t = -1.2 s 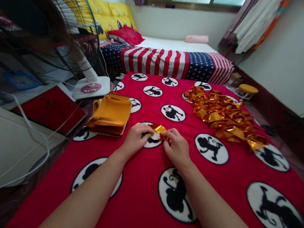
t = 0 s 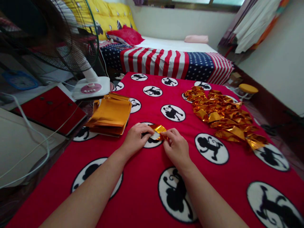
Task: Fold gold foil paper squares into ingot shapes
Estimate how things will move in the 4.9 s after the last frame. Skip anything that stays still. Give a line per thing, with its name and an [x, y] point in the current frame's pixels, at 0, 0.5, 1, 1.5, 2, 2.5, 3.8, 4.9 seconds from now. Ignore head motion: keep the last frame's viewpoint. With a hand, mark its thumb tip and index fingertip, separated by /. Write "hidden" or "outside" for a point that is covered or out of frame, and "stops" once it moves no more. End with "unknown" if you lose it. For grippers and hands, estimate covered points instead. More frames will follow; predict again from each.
left hand: [152, 135]/[155, 135] [152, 134]/[155, 135] [153, 134]/[155, 134] [156, 136]/[156, 135] [158, 138]/[154, 135] [152, 130]/[150, 130] [148, 137]/[159, 136] [153, 133]/[155, 135]
right hand: [167, 140]/[161, 135] [167, 140]/[161, 135] [167, 141]/[160, 135] [167, 138]/[160, 135] [164, 138]/[160, 135] [166, 138]/[161, 134] [165, 141]/[163, 139] [169, 136]/[167, 137]

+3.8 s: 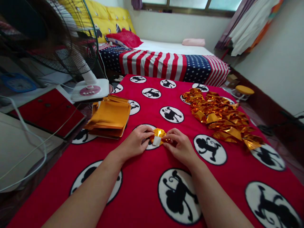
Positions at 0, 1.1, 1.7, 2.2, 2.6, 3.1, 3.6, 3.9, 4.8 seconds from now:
left hand: [148, 139]/[158, 138] [152, 135]/[154, 137] [154, 132]/[153, 134] [153, 131]/[152, 135] [154, 131]/[152, 134] [153, 131]/[149, 134] [153, 131]/[150, 134] [154, 132]/[150, 133] [160, 134]/[159, 133]
right hand: [164, 143]/[162, 140] [168, 137]/[166, 138] [168, 134]/[168, 138] [168, 134]/[168, 138] [168, 134]/[168, 137] [167, 134]/[168, 138] [167, 134]/[169, 137] [167, 135]/[168, 137] [165, 133]/[163, 138]

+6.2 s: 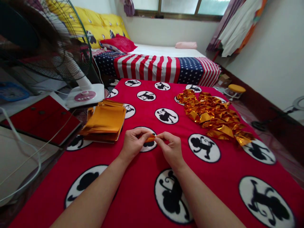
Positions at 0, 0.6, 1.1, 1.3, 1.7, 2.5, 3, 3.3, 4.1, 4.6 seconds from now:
gold foil paper ingot: [152, 138] [155, 134] [156, 133] [156, 132] [154, 136] [156, 137] [157, 139] [152, 136] [154, 136] [154, 132]
left hand: [151, 133]/[152, 135] [150, 133]/[150, 131] [149, 132]/[149, 134] [148, 132]/[145, 139] [151, 132]/[151, 138] [157, 141]/[158, 136] [155, 139]/[156, 138] [155, 139]/[155, 139] [148, 133]/[150, 133] [148, 131]/[150, 128]
right hand: [156, 138]/[156, 142] [162, 135]/[162, 139] [162, 135]/[162, 139] [163, 135]/[163, 138] [159, 136]/[161, 142] [161, 133]/[162, 140] [160, 131]/[158, 137] [156, 137]/[156, 139] [162, 134]/[160, 136] [162, 133]/[161, 133]

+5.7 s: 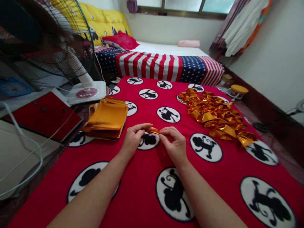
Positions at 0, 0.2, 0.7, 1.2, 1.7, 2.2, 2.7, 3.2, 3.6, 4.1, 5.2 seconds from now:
left hand: [146, 131]/[152, 126] [145, 132]/[151, 127] [155, 135]/[157, 132] [149, 132]/[152, 125] [146, 132]/[146, 135] [148, 132]/[147, 135] [148, 133]/[148, 138] [149, 135]/[150, 141] [148, 129]/[147, 139] stops
right hand: [162, 134]/[159, 134] [161, 135]/[159, 135] [159, 135]/[159, 136] [164, 134]/[161, 135] [164, 133]/[163, 134] [166, 133]/[165, 139] [165, 134]/[166, 139] [165, 134]/[166, 139] [162, 136]/[164, 141] stops

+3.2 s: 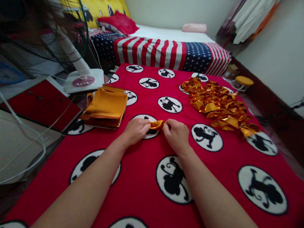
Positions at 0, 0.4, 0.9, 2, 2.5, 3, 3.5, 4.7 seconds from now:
left hand: [150, 124]/[150, 131] [149, 118]/[147, 128] [150, 120]/[147, 130] [151, 119]/[149, 128] [150, 118]/[148, 128] [152, 120]/[150, 129] [152, 120]/[149, 130] [150, 117]/[150, 126]

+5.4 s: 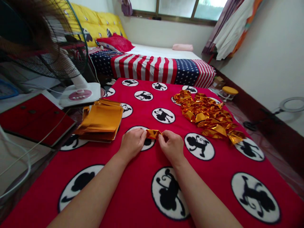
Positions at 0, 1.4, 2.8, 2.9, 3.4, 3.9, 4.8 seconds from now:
gold foil paper ingot: [152, 134] [152, 134] [153, 132] [153, 132] [178, 122] [198, 125] [195, 130]
right hand: [161, 135]/[161, 139] [161, 134]/[162, 142] [161, 134]/[161, 135] [161, 134]/[161, 135] [184, 124]/[185, 126] [199, 128]/[205, 123] [173, 127]/[174, 135]

